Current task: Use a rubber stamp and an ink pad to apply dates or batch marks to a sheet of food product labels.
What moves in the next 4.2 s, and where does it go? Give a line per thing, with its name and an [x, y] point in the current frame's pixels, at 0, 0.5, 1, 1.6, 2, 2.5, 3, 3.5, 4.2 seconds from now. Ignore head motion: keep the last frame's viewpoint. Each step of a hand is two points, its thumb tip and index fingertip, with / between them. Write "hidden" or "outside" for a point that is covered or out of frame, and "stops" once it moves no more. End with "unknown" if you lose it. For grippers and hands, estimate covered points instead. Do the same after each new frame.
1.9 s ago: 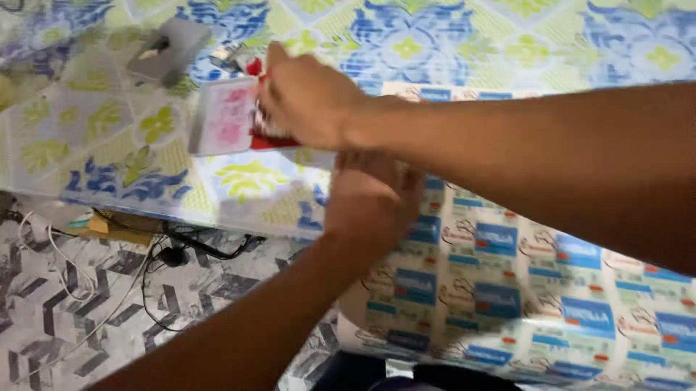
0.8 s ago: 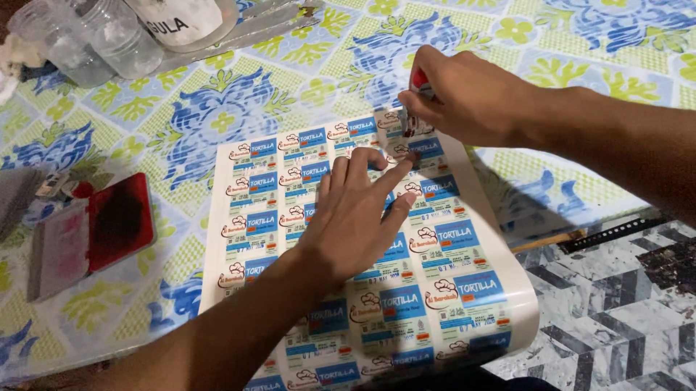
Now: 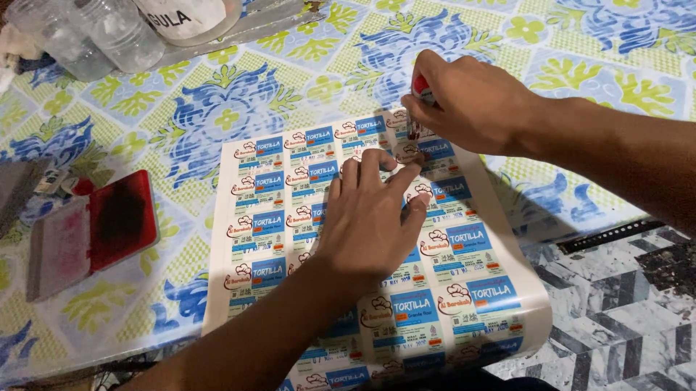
red-topped date stamp: [418, 114] [416, 115] [417, 126] [516, 1] [455, 111] [441, 116] [312, 151] [250, 192] [247, 203]
left hand: [420, 198]/[411, 172] [421, 201]/[411, 173] [423, 203]/[413, 174] [420, 200]/[414, 162] [369, 188]/[383, 164] [235, 240]/[238, 204] [248, 254]/[232, 215] [258, 258]/[231, 225] [255, 257]/[229, 225]
right hand: [409, 106]/[426, 93] [409, 106]/[426, 92] [414, 115]/[430, 103] outside/[531, 3] [481, 83]/[484, 102] [469, 90]/[463, 99] [303, 130]/[316, 135] [237, 189]/[254, 174] [233, 199]/[252, 183]

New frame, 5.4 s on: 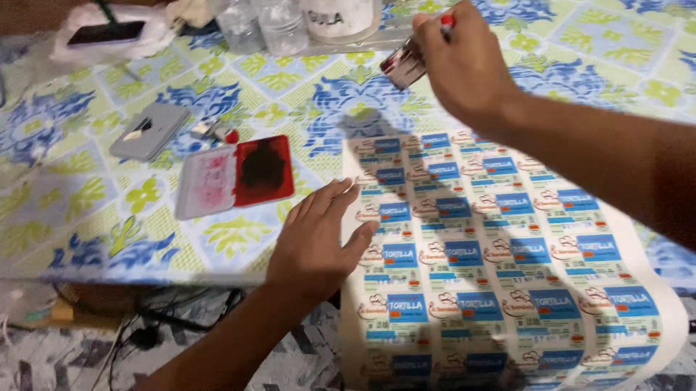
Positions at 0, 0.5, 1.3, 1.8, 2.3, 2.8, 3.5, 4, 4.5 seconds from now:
red-topped date stamp: [411, 59] [261, 157] [257, 160] [373, 110] [548, 150] [466, 167] [420, 171] [414, 181] [445, 130]
sheet of tortilla labels: [500, 250] [500, 250] [500, 250] [500, 250] [486, 240] [480, 247] stops
left hand: [371, 230]/[354, 190] [375, 230]/[352, 195] [381, 230]/[358, 191] [377, 227]/[358, 193] [413, 222]/[391, 185] [432, 243]/[426, 221] [425, 255]/[419, 225] [424, 256]/[418, 226] [425, 254]/[422, 216]
right hand: [419, 26]/[426, 39] [253, 144]/[272, 135] [244, 144]/[264, 135] [390, 80]/[396, 101] [580, 124]/[583, 143] [460, 148]/[474, 159] [411, 166]/[428, 158] [408, 168]/[426, 160] [445, 115]/[463, 125]

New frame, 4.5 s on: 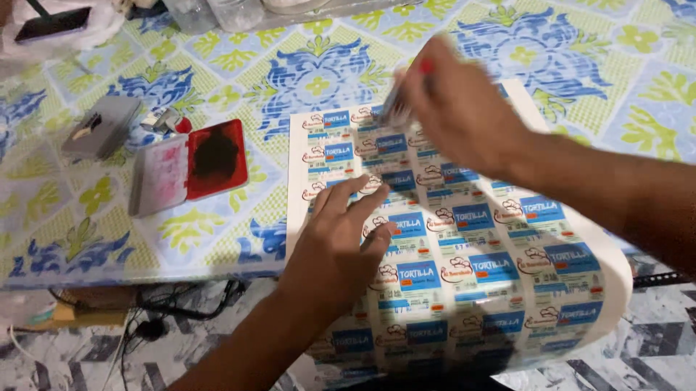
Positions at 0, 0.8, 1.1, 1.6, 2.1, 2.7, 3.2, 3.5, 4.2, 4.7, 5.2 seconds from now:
red-topped date stamp: [402, 100] [454, 139] [448, 144] [445, 152] [464, 117] [304, 86] [206, 161] [200, 170] [222, 167] [354, 42] [587, 127]
sheet of tortilla labels: [446, 215] [446, 215] [446, 215] [446, 215] [446, 215] [446, 215] [446, 215] [446, 215] [446, 215] [446, 215] [462, 210]
left hand: [388, 234]/[384, 194] [413, 225]/[411, 188] [409, 226]/[408, 187] [406, 232]/[410, 186] [407, 223]/[409, 183] [333, 221]/[349, 191] [333, 217]/[332, 193] [331, 223]/[325, 189] [334, 228]/[334, 191] [333, 220]/[337, 190] [368, 212]/[356, 188]
right hand: [399, 83]/[421, 93] [447, 133]/[463, 122] [441, 142]/[456, 127] [440, 141]/[458, 136] [480, 92]/[492, 100] [299, 58]/[315, 77] [194, 145]/[210, 124] [191, 163]/[196, 129] [204, 143]/[220, 131] [370, 9]/[361, 46] [620, 144]/[608, 125]

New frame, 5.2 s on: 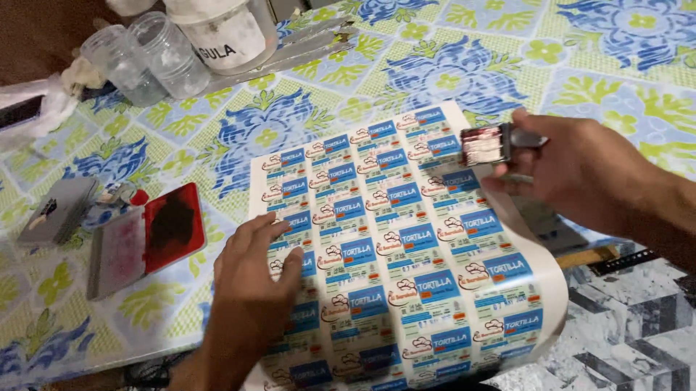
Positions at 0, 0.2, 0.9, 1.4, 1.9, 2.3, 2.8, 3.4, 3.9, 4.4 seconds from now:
red-topped date stamp: [493, 143] [496, 150] [480, 127] [460, 148] [451, 154] [450, 158] [443, 165] [471, 147] [446, 156] [262, 240]
sheet of tortilla labels: [391, 239] [397, 239] [394, 239] [390, 237] [387, 244] [387, 244] [387, 244] [387, 244] [380, 262] [373, 257]
left hand: [300, 256]/[289, 232] [376, 247]/[372, 219] [470, 270]/[460, 230] [464, 270]/[454, 231] [463, 268]/[454, 233] [463, 269]/[457, 234] [461, 274]/[453, 234] [422, 266]/[429, 231] [265, 290]/[258, 239] [263, 287]/[260, 237]
right hand: [523, 156]/[510, 139] [527, 118]/[503, 137] [483, 106]/[492, 122] [454, 143]/[469, 141] [447, 154]/[461, 143] [444, 157]/[459, 144] [442, 157]/[459, 146] [507, 117]/[496, 139] [471, 128]/[465, 142] [251, 232]/[272, 223]

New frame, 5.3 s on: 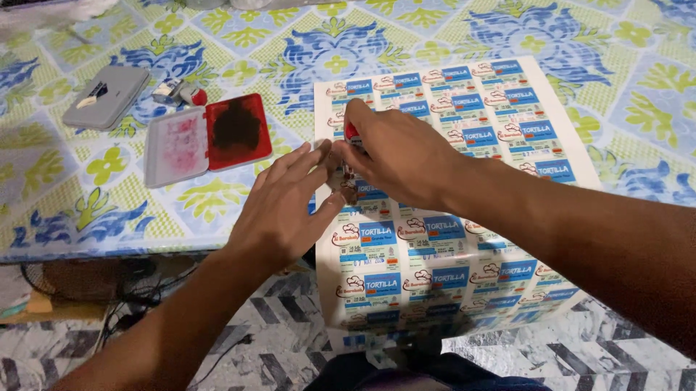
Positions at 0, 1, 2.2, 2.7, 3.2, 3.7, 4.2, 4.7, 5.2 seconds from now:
red-topped date stamp: [349, 155] [398, 56] [203, 128] [227, 144] [342, 70] [499, 125] [394, 156] [395, 158] [391, 163]
left hand: [338, 204]/[339, 166] [348, 201]/[338, 158] [338, 196]/[325, 158] [338, 203]/[326, 158] [337, 207]/[327, 165] [362, 208]/[311, 165] stops
right hand: [338, 151]/[357, 142] [412, 13]/[420, 42] [204, 127]/[222, 111] [208, 126]/[226, 123] [351, 38]/[362, 61] [513, 98]/[498, 125] [383, 155]/[403, 151] [382, 158]/[404, 154] [381, 165]/[401, 158]

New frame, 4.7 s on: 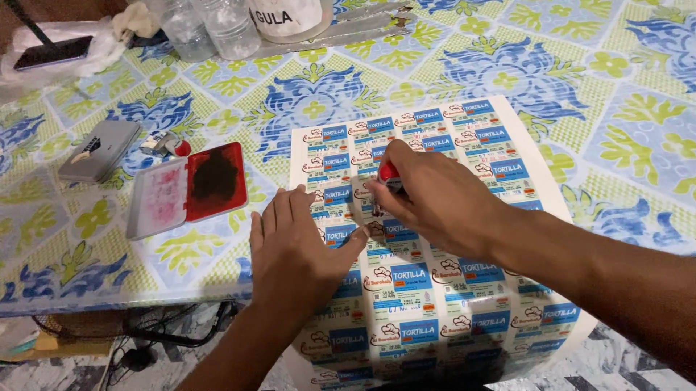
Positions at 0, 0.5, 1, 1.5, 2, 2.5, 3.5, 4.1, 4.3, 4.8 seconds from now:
red-topped date stamp: [384, 189] [380, 194] [379, 201] [462, 135] [470, 163] [457, 134] [438, 136] [435, 148] [435, 147] [480, 71]
sheet of tortilla labels: [430, 228] [430, 228] [430, 228] [430, 228] [427, 214] [420, 207] stops
left hand: [362, 238]/[304, 193] [361, 238]/[308, 195] [361, 239]/[313, 197] [366, 232]/[308, 196] [369, 214]/[310, 183] [362, 186]/[309, 154] [364, 187]/[305, 152] [363, 189]/[305, 153] [364, 189]/[305, 151] [364, 187]/[309, 157]
right hand: [372, 190]/[392, 185] [370, 196]/[390, 188] [371, 198]/[389, 186] [458, 111]/[469, 126] [464, 144]/[476, 158] [448, 116]/[463, 129] [431, 130]/[443, 121] [427, 143]/[441, 133] [427, 142]/[439, 132] [492, 34]/[490, 61]

